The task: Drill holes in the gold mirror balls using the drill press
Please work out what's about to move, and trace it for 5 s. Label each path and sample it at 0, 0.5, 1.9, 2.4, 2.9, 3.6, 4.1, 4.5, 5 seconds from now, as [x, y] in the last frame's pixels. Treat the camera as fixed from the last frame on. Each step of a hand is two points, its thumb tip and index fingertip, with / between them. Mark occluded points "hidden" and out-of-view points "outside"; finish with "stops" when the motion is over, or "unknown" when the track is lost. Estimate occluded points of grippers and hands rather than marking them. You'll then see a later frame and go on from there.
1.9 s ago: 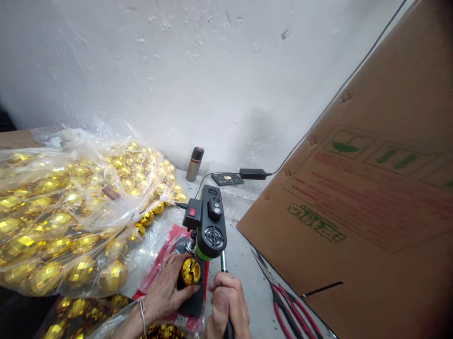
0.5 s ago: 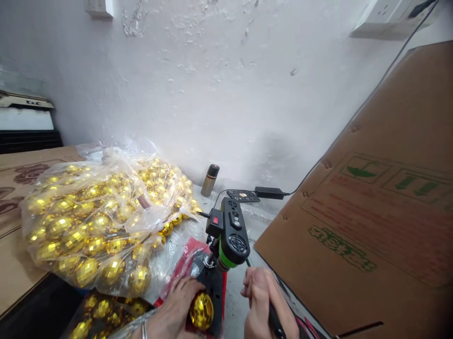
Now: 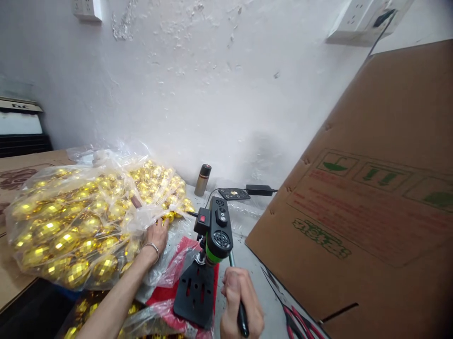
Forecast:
gold mirror ball: hidden [172, 252] [197, 282] [198, 285] [199, 286] [200, 285] [200, 284] [201, 282] [199, 320]
drill press lever with black grip: [239, 296] [241, 294] [243, 296] [240, 298] [237, 298] [233, 297] [233, 302] [227, 302] [240, 296]
left hand: [164, 232]/[169, 223] [178, 257]/[176, 236] [202, 295]/[203, 275] [209, 301]/[202, 276] [205, 301]/[203, 278] [206, 302]/[202, 280] [206, 303]/[205, 273] [207, 301]/[206, 273] [188, 279]/[190, 258]

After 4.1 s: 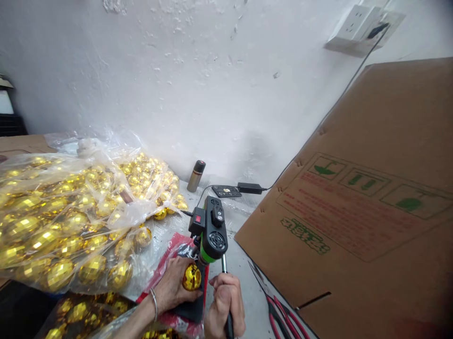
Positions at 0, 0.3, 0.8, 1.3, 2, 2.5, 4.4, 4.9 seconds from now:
gold mirror ball: [191, 277] [192, 275] [190, 311] hidden hidden hidden hidden hidden
gold mirror ball: hidden hidden hidden hidden [183, 275] [190, 275] stops
drill press lever with black grip: [226, 297] [220, 297] [235, 293] [235, 292] [243, 283] [241, 288] hidden hidden
left hand: [197, 295]/[196, 266] [197, 293]/[197, 266] [180, 273]/[182, 253] [174, 219]/[171, 213] [188, 285]/[183, 260] [197, 279]/[193, 269] [199, 285]/[196, 266] [197, 294]/[194, 265]
right hand: [224, 286]/[211, 296] [220, 293]/[207, 304] [232, 268]/[219, 285] [230, 271]/[217, 287] [235, 260]/[231, 288] [232, 266]/[229, 291] unknown

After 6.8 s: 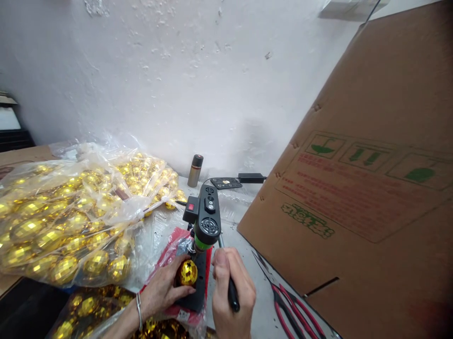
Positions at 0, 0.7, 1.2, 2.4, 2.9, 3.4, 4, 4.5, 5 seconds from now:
gold mirror ball: [188, 272] [180, 266] [188, 270] [192, 272] [192, 272] [190, 274] hidden hidden hidden
gold mirror ball: hidden hidden hidden hidden hidden hidden hidden [164, 216] [180, 264]
drill press lever with black grip: [228, 277] [230, 273] [230, 275] hidden [214, 285] [218, 283] [226, 280] stops
left hand: [190, 290]/[192, 258] [183, 278]/[186, 254] [190, 285]/[195, 261] [196, 286]/[195, 266] [195, 287]/[195, 264] [192, 297]/[193, 265] [162, 209]/[161, 208] [168, 222]/[167, 214] [187, 266]/[184, 251]

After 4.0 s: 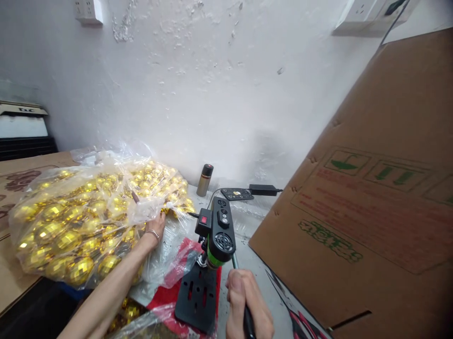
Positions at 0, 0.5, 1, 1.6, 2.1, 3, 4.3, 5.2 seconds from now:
gold mirror ball: hidden [173, 225] [189, 277] [197, 290] [200, 285] [202, 287] [203, 285] hidden
gold mirror ball: hidden hidden [157, 239] [157, 239] [157, 239] [157, 239] [157, 239] [168, 246]
left hand: [172, 217]/[170, 216] [178, 231]/[176, 223] [196, 281]/[193, 263] [201, 308]/[202, 279] [205, 295]/[204, 274] [205, 301]/[204, 278] [209, 301]/[206, 278] [166, 241]/[165, 236]
right hand: [236, 275]/[225, 294] [234, 276]/[225, 296] [234, 277]/[226, 296] [235, 280]/[224, 295] [234, 281]/[224, 294] [233, 294]/[219, 314] unknown

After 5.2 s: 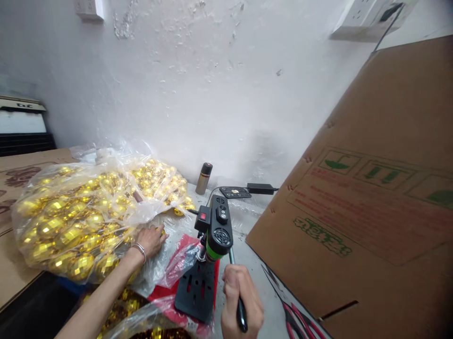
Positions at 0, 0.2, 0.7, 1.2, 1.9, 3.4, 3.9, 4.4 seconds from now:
gold mirror ball: [169, 241] [171, 243] [186, 258] [195, 274] [200, 277] [199, 276] [189, 313] hidden
drill press lever with black grip: [237, 292] [237, 293] [237, 293] [237, 294] [234, 297] [222, 294] [241, 284] [236, 295]
left hand: [166, 237]/[165, 233] [174, 244]/[176, 235] [187, 255]/[187, 245] [197, 285]/[196, 262] [203, 292]/[201, 267] [205, 295]/[204, 269] [187, 278]/[187, 256] unknown
right hand: [230, 274]/[222, 290] [231, 274]/[222, 291] [230, 273]/[221, 291] [232, 276]/[223, 294] [230, 283]/[219, 297] [217, 296]/[206, 302] [235, 262]/[225, 283] [230, 275]/[221, 293]

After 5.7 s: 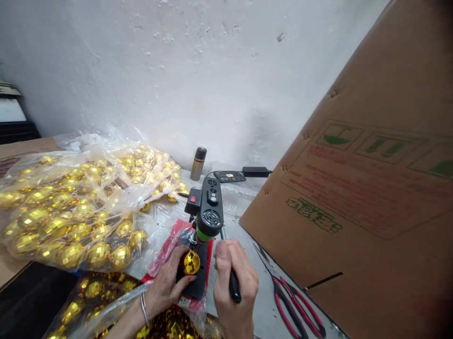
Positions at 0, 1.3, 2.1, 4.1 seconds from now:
drill press lever with black grip: [229, 267] [222, 272] [219, 274] hidden
left hand: [189, 276]/[188, 250] [195, 272]/[194, 250] [195, 270]/[193, 250] [170, 211]/[170, 211]
right hand: [222, 246]/[218, 270] [217, 265]/[206, 281] [216, 268]/[204, 281] unknown

